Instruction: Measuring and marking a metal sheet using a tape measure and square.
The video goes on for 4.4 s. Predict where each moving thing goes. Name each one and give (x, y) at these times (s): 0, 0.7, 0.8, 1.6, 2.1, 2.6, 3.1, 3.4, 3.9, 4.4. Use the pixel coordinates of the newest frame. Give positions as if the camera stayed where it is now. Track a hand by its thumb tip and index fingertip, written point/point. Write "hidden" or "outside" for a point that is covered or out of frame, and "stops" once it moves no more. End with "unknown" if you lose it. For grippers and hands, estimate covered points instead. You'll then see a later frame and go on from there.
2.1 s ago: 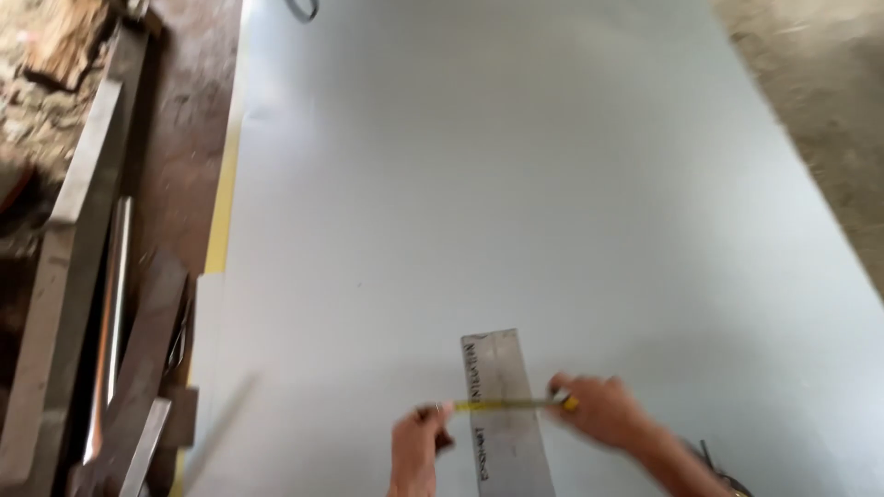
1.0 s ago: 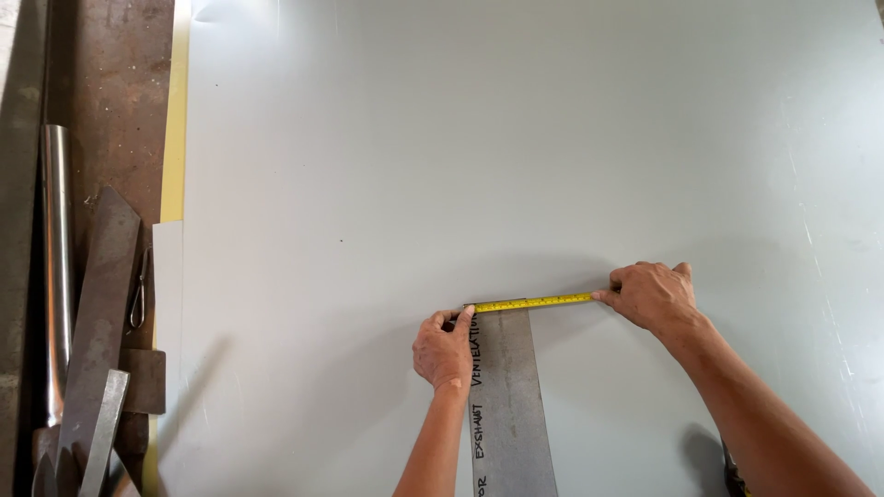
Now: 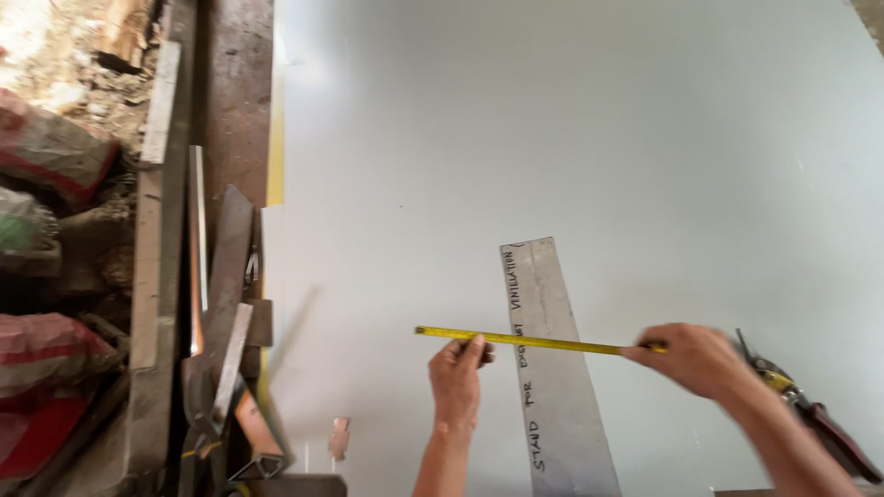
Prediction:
yellow and black tape measure: (655, 347) (776, 381) (775, 375) (779, 376) (773, 375) (744, 374) (751, 371) (767, 372) (746, 362) (772, 354)
left hand: (479, 336)/(488, 340) (378, 367)/(390, 360) (378, 371)/(390, 363) (379, 377)/(391, 369) (378, 370)/(389, 365) (407, 363)/(418, 359) (419, 363)/(430, 360) (403, 364)/(413, 359) (411, 364)/(422, 362) (370, 368)/(379, 362)
right hand: (633, 353)/(652, 358) (738, 370)/(754, 371) (738, 367)/(754, 369) (744, 360)/(761, 360) (738, 364)/(751, 366) (712, 364)/(726, 364) (716, 359)/(729, 358) (729, 360)/(739, 360) (716, 351)/(726, 349) (730, 348)/(737, 347)

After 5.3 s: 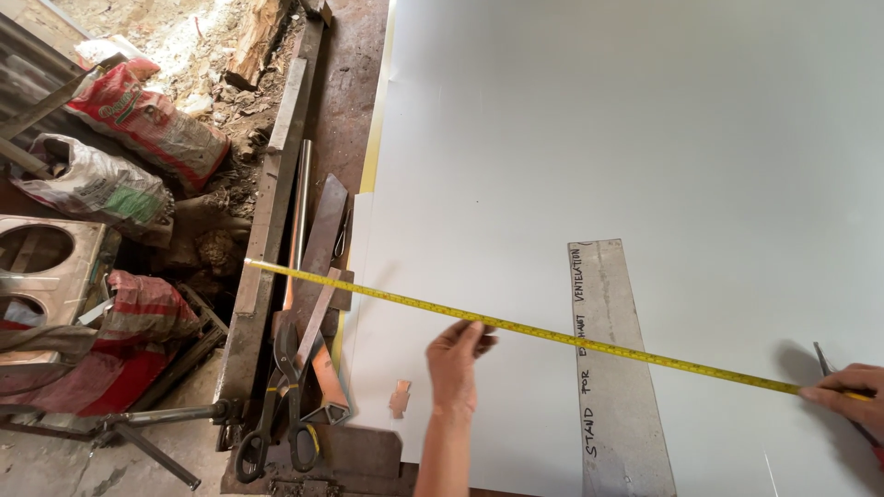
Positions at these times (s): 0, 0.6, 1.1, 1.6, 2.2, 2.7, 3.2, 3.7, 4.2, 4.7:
yellow and black tape measure: (851, 395) (837, 392) (808, 393) (805, 393) (800, 395) (801, 402) (738, 388) (703, 388) (698, 395) (697, 399)
left hand: (475, 322)/(482, 321) (465, 315)/(469, 312) (504, 327)/(504, 325) (504, 332)/(503, 329) (501, 331)/(501, 328) (509, 330)/(506, 327) (557, 343)/(554, 334) (570, 354)/(567, 345) stops
right hand: (823, 390)/(831, 392) (794, 393)/(804, 397) (768, 396)/(783, 402) (764, 396)/(782, 402) (756, 397)/(774, 403) (754, 403)/(770, 411) (700, 387)/(711, 394) (666, 386)/(675, 394) (660, 402)/(670, 394) (670, 411)/(669, 394)

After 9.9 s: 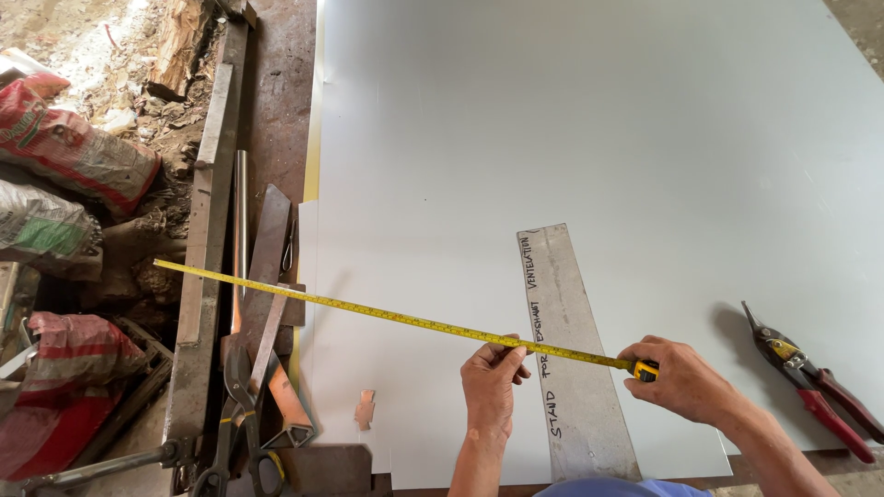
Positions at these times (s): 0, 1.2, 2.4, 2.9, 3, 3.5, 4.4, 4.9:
yellow and black tape measure: (644, 370) (640, 368) (640, 369) (640, 370) (640, 369) (641, 368) (643, 367) (761, 406)
left hand: (522, 349)/(522, 340) (518, 349)/(518, 340) (520, 349)/(518, 340) (519, 349)/(518, 340) (520, 349)/(519, 340) (521, 348)/(520, 339) (521, 347)/(519, 340) (479, 333)/(477, 323)
right hand: (624, 384)/(625, 370) (623, 382)/(620, 369) (622, 384)/(621, 370) (621, 384)/(621, 370) (622, 383)/(621, 369) (622, 382)/(622, 370) (627, 381)/(626, 363) (751, 426)/(745, 402)

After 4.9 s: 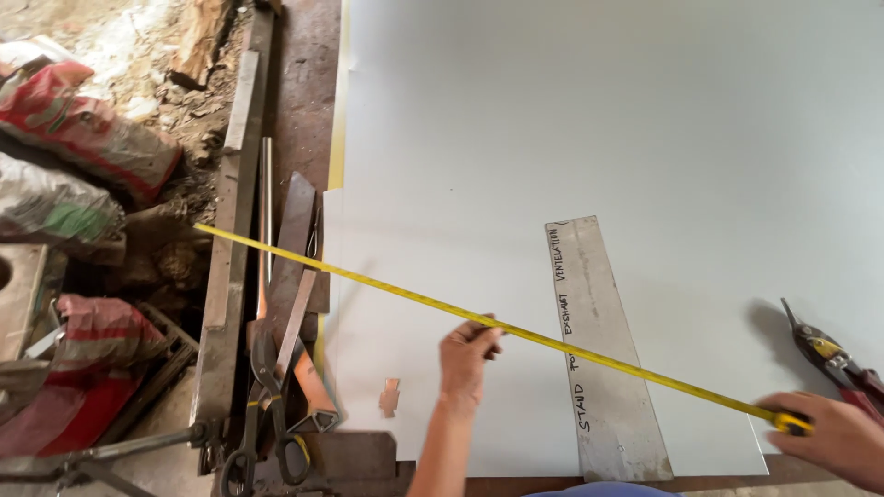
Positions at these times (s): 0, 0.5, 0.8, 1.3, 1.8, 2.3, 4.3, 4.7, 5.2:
yellow and black tape measure: (791, 422) (870, 476) (729, 416) outside (820, 472) (794, 463) (818, 467) (816, 469) (825, 470)
left hand: (498, 330)/(497, 320) (486, 314)/(487, 306) (584, 344)/(586, 340) (461, 278)/(457, 272) (605, 357)/(604, 356) (654, 391)/(651, 389) outside (704, 392)/(712, 406) (634, 377)/(638, 382)
right hand: (774, 441)/(769, 415) (838, 480)/(832, 457) (713, 430)/(710, 414) outside (794, 485)/(790, 471) (774, 475)/(767, 457) (800, 478)/(795, 460) stops

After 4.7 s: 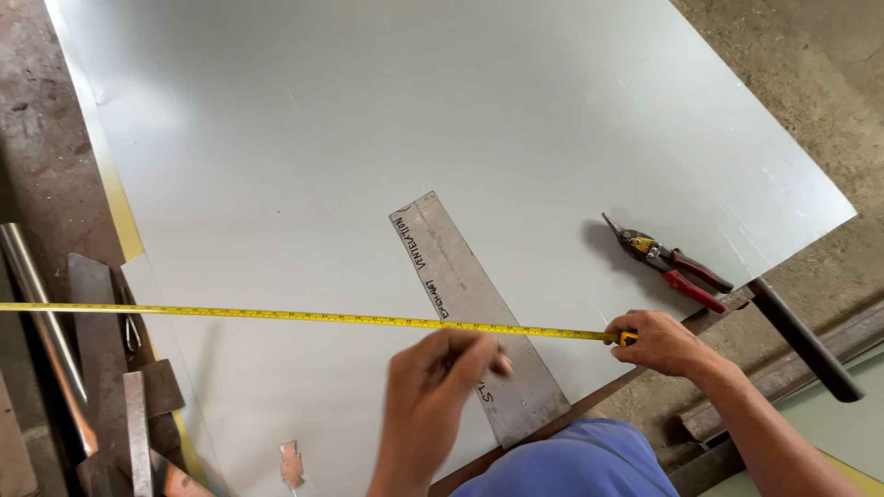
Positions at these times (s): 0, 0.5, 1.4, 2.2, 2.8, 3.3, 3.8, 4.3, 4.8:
yellow and black tape measure: (626, 338) (627, 339) (625, 340) (622, 339) (622, 339) (621, 343) (662, 339) (650, 337) (647, 337)
left hand: (481, 349)/(496, 356) (474, 335)/(481, 336) (475, 336)/(482, 337) (472, 336)/(481, 337) (475, 335)/(482, 337) (521, 338)/(526, 342) (505, 332)/(510, 338) stops
right hand: (616, 354)/(610, 339) (617, 356)/(613, 340) (616, 357)/(612, 343) (614, 356)/(610, 342) (613, 356)/(609, 342) (612, 358)/(604, 340) (635, 351)/(638, 345) (624, 343)/(628, 342) (622, 342)/(626, 341)

